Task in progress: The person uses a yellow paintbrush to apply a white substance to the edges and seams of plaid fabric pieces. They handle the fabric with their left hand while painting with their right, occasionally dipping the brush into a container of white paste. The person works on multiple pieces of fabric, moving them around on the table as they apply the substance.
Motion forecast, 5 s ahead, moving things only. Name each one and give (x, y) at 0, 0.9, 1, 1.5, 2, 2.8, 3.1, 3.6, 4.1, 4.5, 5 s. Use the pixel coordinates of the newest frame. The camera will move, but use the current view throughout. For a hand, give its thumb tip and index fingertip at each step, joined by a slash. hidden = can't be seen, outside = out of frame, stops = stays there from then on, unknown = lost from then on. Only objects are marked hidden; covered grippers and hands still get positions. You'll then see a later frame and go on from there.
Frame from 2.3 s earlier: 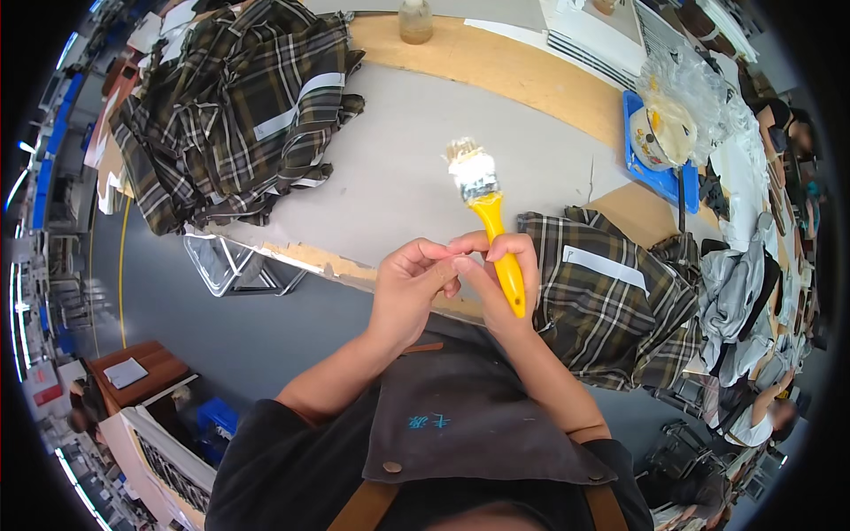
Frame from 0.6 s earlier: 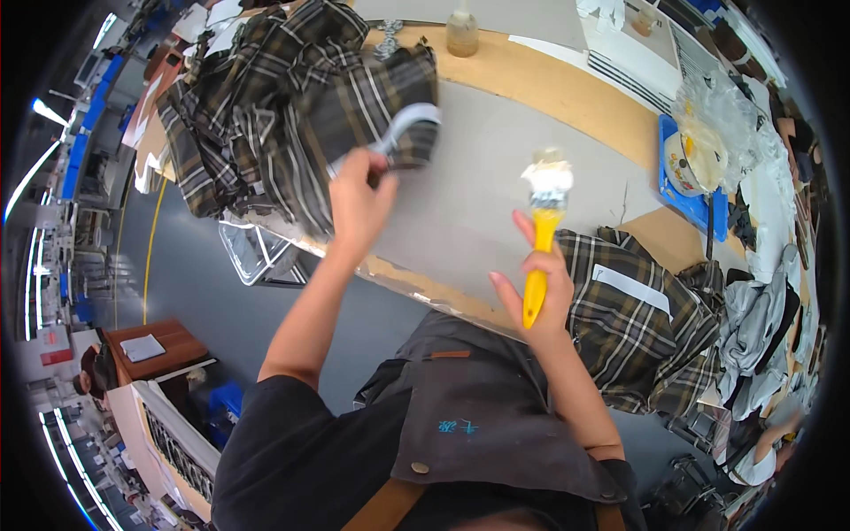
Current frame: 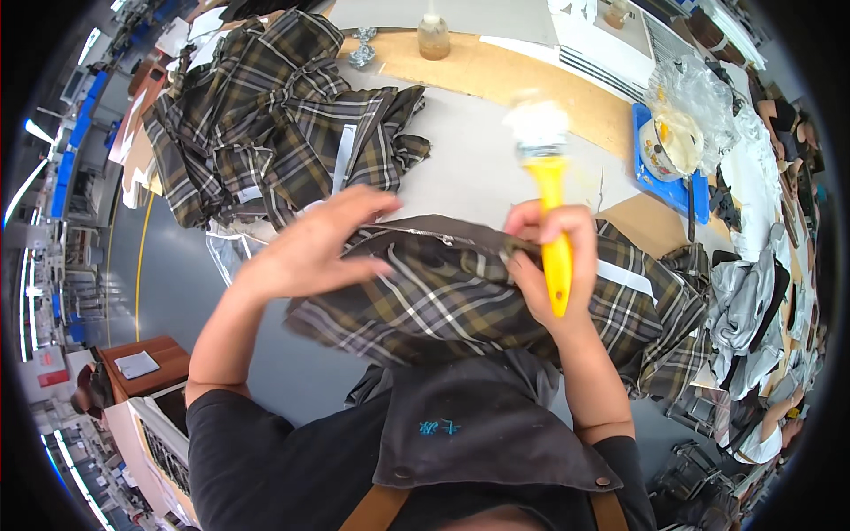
yellow paintbrush: (550, 196) (550, 246) (541, 248) (535, 232) (518, 230) (516, 244) (520, 194) (486, 212) (583, 219) (577, 228) (596, 276)
plaid fabric piece: (425, 289) (474, 261) (475, 263) (486, 263) (481, 265) (475, 269) (444, 253) (400, 314) (521, 261) (527, 259) (511, 269)
left hand: (396, 271)/(408, 210) (450, 219)/(446, 201) (450, 220)/(447, 200) (454, 222)/(452, 197) (445, 222)/(444, 194) (432, 224)/(435, 199) (385, 208)/(382, 174) (400, 265)/(383, 161) (500, 236)/(494, 237) (504, 237)/(503, 229) (496, 234)/(506, 225)
right hand: (501, 249)/(541, 233) (570, 256)/(555, 251) (559, 258)/(547, 253) (553, 233)/(539, 229) (534, 230)/(522, 229) (521, 253)/(517, 247) (477, 239)/(500, 218) (443, 302)/(499, 259) (526, 254)/(569, 238) (531, 262)/(565, 247) (612, 285)/(600, 275)

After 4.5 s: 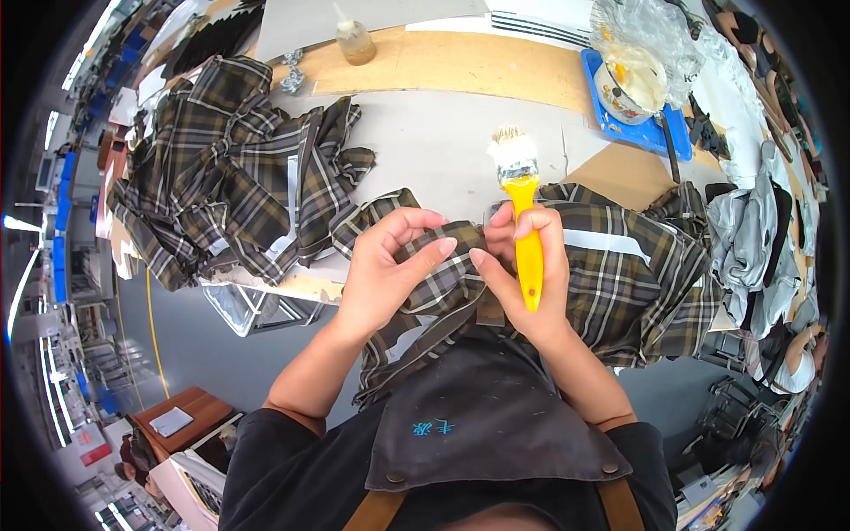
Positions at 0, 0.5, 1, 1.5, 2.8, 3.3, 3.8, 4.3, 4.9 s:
yellow paintbrush: (523, 207) (543, 264) (530, 248) (529, 247) (552, 135) (509, 175) (444, 233) (543, 277) (525, 249)
plaid fabric piece: (428, 279) (424, 287) (423, 284) (420, 283) (422, 242) (451, 215) (350, 326) (403, 302) (402, 298)
left hand: (445, 238)/(444, 229) (436, 237)/(447, 223) (413, 206)/(451, 219) (406, 204)/(446, 213) (381, 182)/(360, 149) (452, 340)/(458, 322) (358, 276)/(347, 257) (404, 226)/(430, 206) (376, 206)/(425, 202)
right hand: (481, 256)/(513, 232) (562, 272)/(550, 260) (537, 250)/(535, 243) (531, 239)/(533, 236) (500, 164)/(536, 149) (472, 224)/(500, 199) (404, 310)/(452, 271) (587, 296)/(552, 274) (540, 268)/(518, 258)

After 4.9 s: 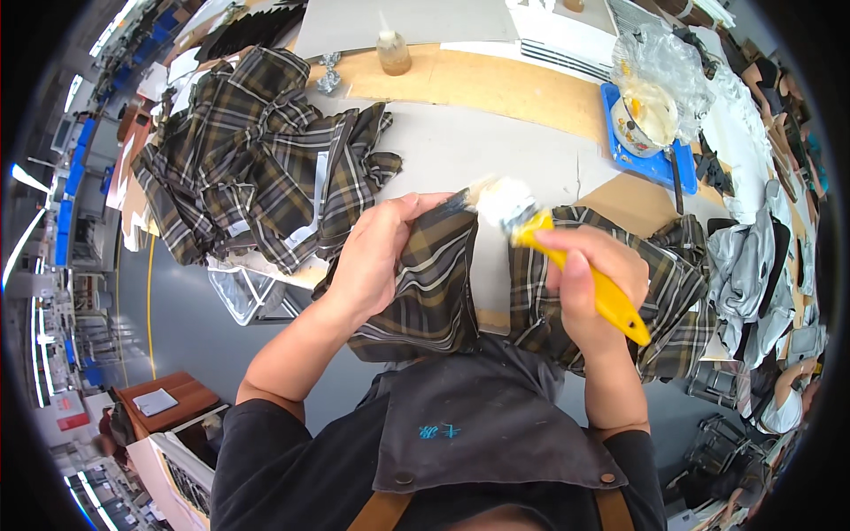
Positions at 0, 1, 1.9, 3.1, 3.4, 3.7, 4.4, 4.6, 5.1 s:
yellow paintbrush: (545, 244) (497, 164) (508, 207) (547, 246) (542, 252) (536, 233) (523, 247) (520, 253) (534, 211)
plaid fabric piece: (425, 285) (397, 265) (452, 309) (482, 290) (482, 292) (481, 289) (470, 292) stops
left hand: (413, 197)/(455, 201) (316, 196)/(377, 172) (418, 372)/(418, 333) (443, 224)/(440, 188) (438, 225)/(435, 189) (434, 225)/(437, 190) (424, 228)/(421, 189) (423, 226)/(421, 189) (418, 245)/(420, 207)
right hand: (556, 262)/(538, 251) (442, 226)/(464, 192) (493, 323)/(542, 249) (557, 259)/(542, 248) (560, 269)/(544, 258) (564, 234)/(535, 230) (544, 259)/(529, 249) (535, 266)/(520, 259) (527, 236)/(527, 217)

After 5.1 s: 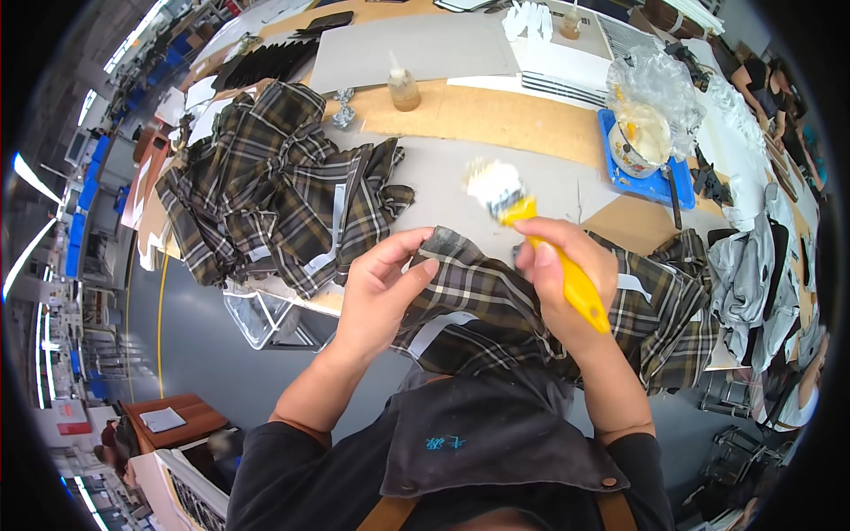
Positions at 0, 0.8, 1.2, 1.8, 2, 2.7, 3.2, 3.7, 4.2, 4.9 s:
yellow paintbrush: (533, 234) (752, 322) (746, 311) (678, 338) (637, 368) (556, 256) (528, 246) (535, 238) (460, 258) (510, 291)
plaid fabric piece: (478, 312) (641, 324) (622, 318) stops
plaid fabric piece: (345, 212) (345, 212) (352, 210) (353, 211) (358, 209) (403, 288) (397, 266) (389, 278) (386, 328) (436, 304)
left hand: (432, 268)/(434, 234) (362, 239)/(361, 242) (357, 197)/(339, 188) (344, 171)/(333, 170) (355, 186)/(346, 183) (316, 235)/(327, 228) (338, 219)/(337, 194) (350, 251)/(353, 223) (403, 309)/(419, 283) (430, 273)/(431, 249)
right hand: (528, 256)/(527, 240) (732, 315)/(748, 317) (728, 307)/(738, 311) (648, 341)/(659, 350) (602, 374)/(614, 385) (496, 283)/(557, 258) (484, 277)/(516, 267) (489, 280)/(524, 254) (432, 304)/(455, 289) (520, 303)/(512, 288)

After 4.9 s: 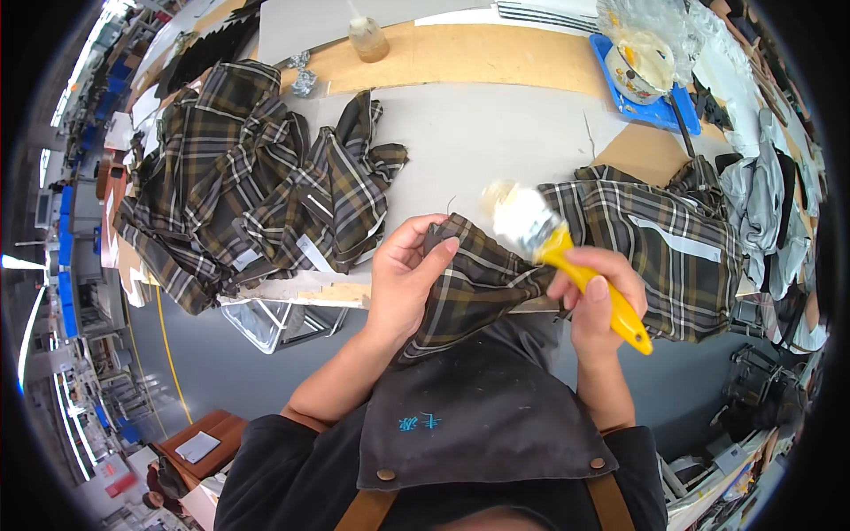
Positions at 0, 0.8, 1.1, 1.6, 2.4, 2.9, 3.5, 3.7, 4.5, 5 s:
yellow paintbrush: (563, 259) (526, 257) (536, 261) (516, 260) (533, 238) (455, 288) (566, 192) (608, 223) (580, 232) (613, 219)
plaid fabric piece: (471, 285) (465, 292) (463, 292) (460, 295) (454, 295) (352, 358) (458, 266) (469, 258) (466, 274) (466, 265)
left hand: (452, 246)/(448, 217) (440, 250)/(442, 216) (434, 247)/(438, 217) (437, 250)/(446, 218) (430, 260)/(439, 231) (383, 362)/(319, 316) (460, 226)/(457, 205) (482, 218)/(481, 190) (476, 231)/(487, 200) (472, 226)/(481, 195)
right hand: (578, 273)/(563, 254) (534, 261)/(523, 257) (543, 263)/(531, 262) (532, 260)/(523, 256) (513, 269)/(519, 252) (402, 379)/(465, 345) (549, 220)/(561, 207) (636, 240)/(609, 214) (591, 223)/(568, 224) (624, 222)/(618, 210)

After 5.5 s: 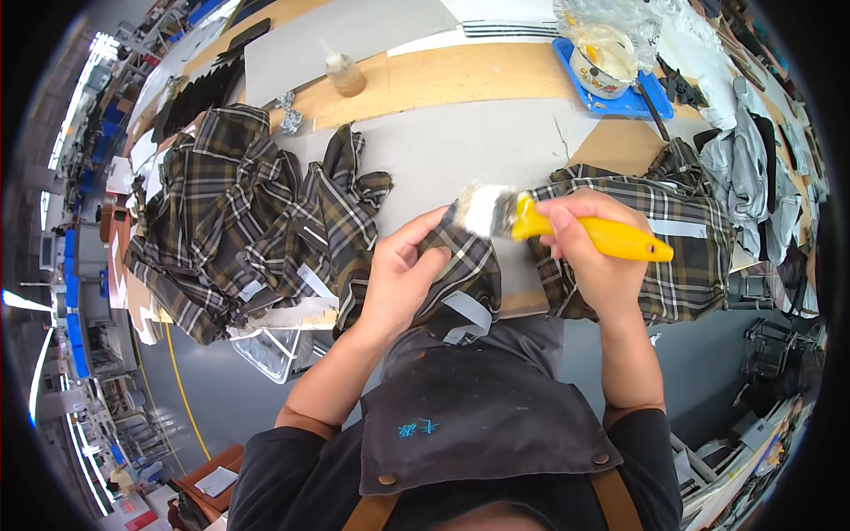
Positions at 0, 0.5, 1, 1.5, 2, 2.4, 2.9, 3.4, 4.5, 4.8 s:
yellow paintbrush: (547, 223) (543, 206) (534, 201) (543, 200) (540, 225) (491, 217) (520, 204) (518, 205) (499, 208) (502, 225)
plaid fabric piece: (449, 276) (444, 277) (435, 219) (456, 225) (447, 240) (396, 292) (417, 277) (423, 278) (418, 277) (407, 269)
left hand: (445, 252)/(452, 210) (437, 254)/(452, 215) (405, 112)/(382, 99) (478, 317)/(462, 321) (403, 246)/(403, 242) (405, 272)/(383, 232) (416, 232)/(417, 224) (415, 229)/(418, 225) (404, 234)/(407, 224) (376, 220)/(380, 211)
right hand: (546, 215)/(541, 211) (547, 191)/(541, 185) (504, 231)/(519, 217) (508, 228)/(534, 218) (483, 278)/(526, 273) (440, 280)/(491, 259) (464, 247)/(514, 245) (472, 254)/(524, 244) (463, 260)/(510, 245) (466, 278)/(513, 265)

